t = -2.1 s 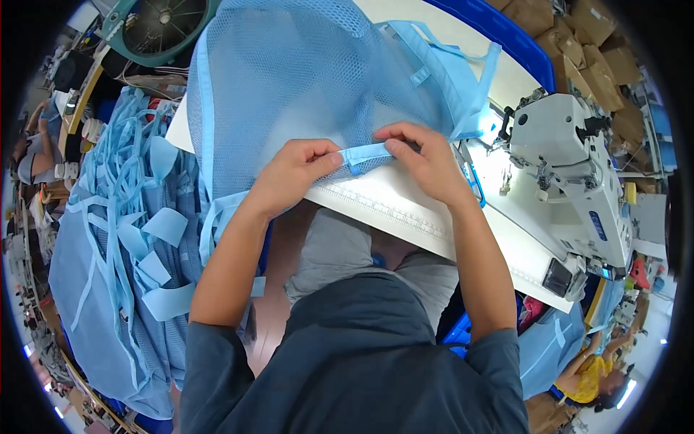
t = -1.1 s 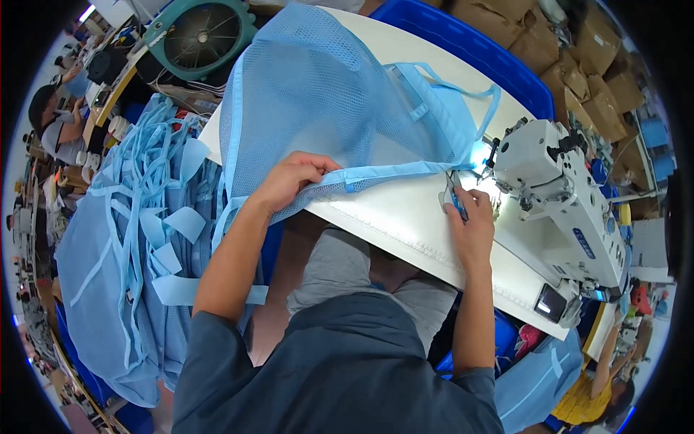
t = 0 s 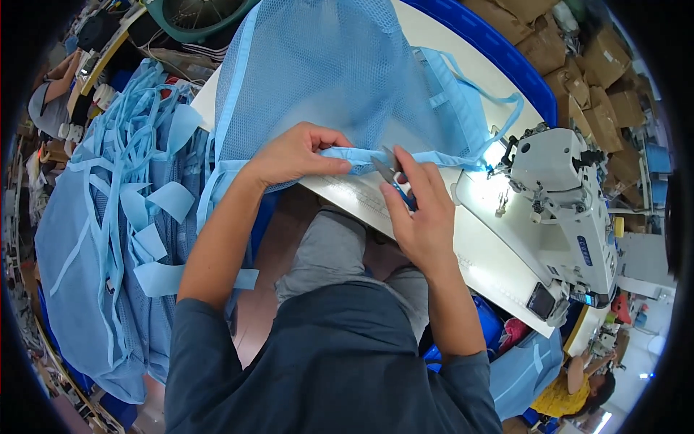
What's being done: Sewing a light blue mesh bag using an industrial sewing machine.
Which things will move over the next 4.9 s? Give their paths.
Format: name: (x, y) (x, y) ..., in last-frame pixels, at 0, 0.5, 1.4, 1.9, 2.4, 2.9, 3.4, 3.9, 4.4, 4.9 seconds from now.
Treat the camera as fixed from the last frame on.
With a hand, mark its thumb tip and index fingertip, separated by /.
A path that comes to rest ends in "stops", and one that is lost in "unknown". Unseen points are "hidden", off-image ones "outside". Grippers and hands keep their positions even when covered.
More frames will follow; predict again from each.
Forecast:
blue-handled thread snips: (397, 181) (384, 160) (378, 180) (378, 179) (371, 174) (382, 174) (377, 178) (393, 169) (380, 181) (378, 180)
left hand: (348, 170)/(352, 160) (346, 172)/(352, 164) (344, 154)/(347, 163) stops
right hand: (388, 186)/(399, 151) (372, 171)/(382, 139) (373, 187)/(376, 153) (373, 186)/(377, 155) (368, 180)/(373, 152) (375, 179)/(378, 153) (371, 184)/(375, 156) (381, 176)/(393, 147) (374, 189)/(381, 158) (373, 187)/(378, 158)

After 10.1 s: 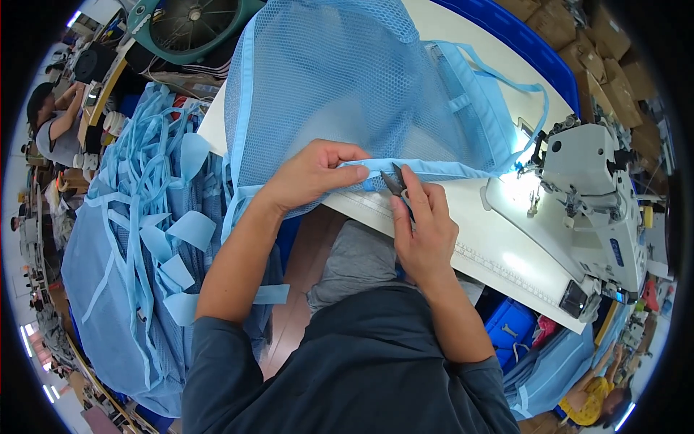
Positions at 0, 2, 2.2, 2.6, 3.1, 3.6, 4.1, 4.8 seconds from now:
blue-handled thread snips: (403, 194) (450, 175) (395, 175) (414, 176) (446, 197) (400, 169) (424, 190) (406, 197)
left hand: (368, 173)/(376, 173) (368, 172)/(374, 172) (368, 172)/(373, 171) (371, 184)/(375, 183) (371, 154)/(376, 165) (372, 164)/(373, 169) (368, 164)/(370, 171) (371, 175)/(371, 171)
right hand: (393, 200)/(403, 169) (425, 163)/(442, 140) (389, 175)/(391, 160) (382, 185)/(388, 187) (417, 200)/(419, 206) (390, 168)/(399, 162) (409, 195)/(425, 166) (396, 203)/(406, 164)

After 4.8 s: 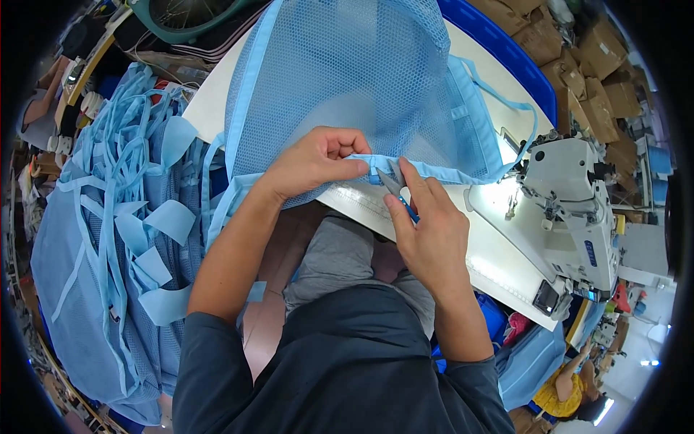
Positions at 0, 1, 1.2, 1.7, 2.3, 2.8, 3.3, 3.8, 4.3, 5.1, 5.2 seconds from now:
blue-handled thread snips: (400, 194) (403, 195) (402, 192) (399, 192) (404, 179) (406, 200) (403, 189) (406, 194) (404, 195) (434, 164) (423, 173)
left hand: (368, 171)/(367, 167) (366, 169)/(365, 172) (367, 172)/(366, 175) (366, 167)/(367, 170) (374, 182)/(373, 174) (367, 179)/(370, 173) (363, 166)/(355, 176) (365, 168)/(365, 176) stops
right hand: (390, 199)/(402, 163) (392, 202)/(403, 166) (389, 195)/(404, 159) (394, 189)/(388, 168) (387, 183)/(390, 167) (384, 192)/(386, 182) (397, 192)/(403, 167) (394, 202)/(405, 172) (393, 201)/(403, 172) (418, 164)/(439, 136) (412, 174)/(427, 144)

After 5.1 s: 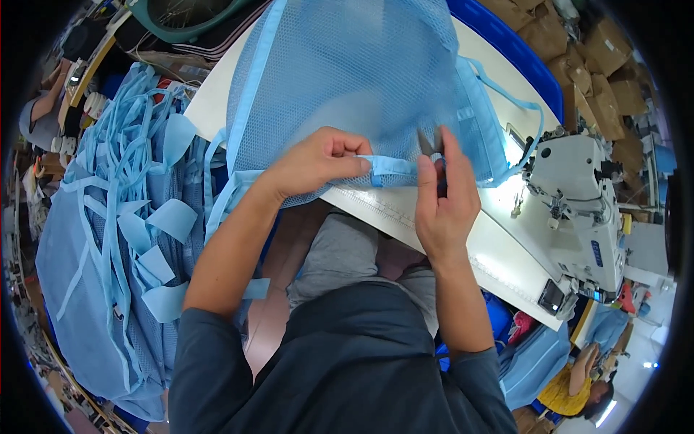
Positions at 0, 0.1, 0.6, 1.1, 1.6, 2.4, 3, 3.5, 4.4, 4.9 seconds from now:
light blue mesh bag: (358, 89) (356, 86) (359, 86) (359, 85) (362, 84) (360, 87) (359, 87) (358, 87) (365, 82) (371, 80)
blue-handled thread snips: (436, 161) (425, 171) (406, 192) (423, 187) (481, 207) (486, 211) stops
right hand: (420, 160)/(441, 132) (414, 171)/(430, 140) (394, 197)/(402, 167) (409, 193)/(426, 162) (477, 205)/(490, 189) (390, 170)/(392, 163) (388, 173)/(388, 163) (387, 168)/(388, 161) (388, 171)/(390, 161) (388, 170)/(391, 166)

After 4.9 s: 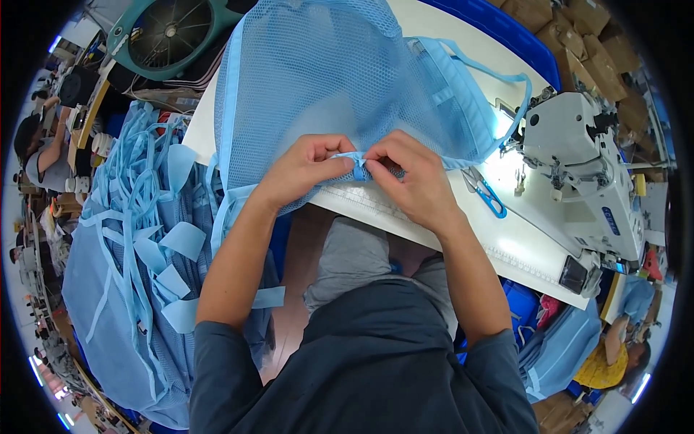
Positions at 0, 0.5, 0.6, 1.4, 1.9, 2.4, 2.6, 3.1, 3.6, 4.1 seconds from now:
light blue mesh bag: (338, 82) (344, 90) (344, 91) (338, 97) (336, 97) (341, 97) stops
right hand: (371, 166)/(373, 162) (373, 163)/(376, 162) (372, 163)/(376, 162) (369, 165)/(370, 161) (363, 165)/(372, 160) (375, 167)/(373, 162) (371, 169)/(369, 162) (364, 171)/(375, 173) (367, 180)/(366, 170) (373, 177)/(372, 173)

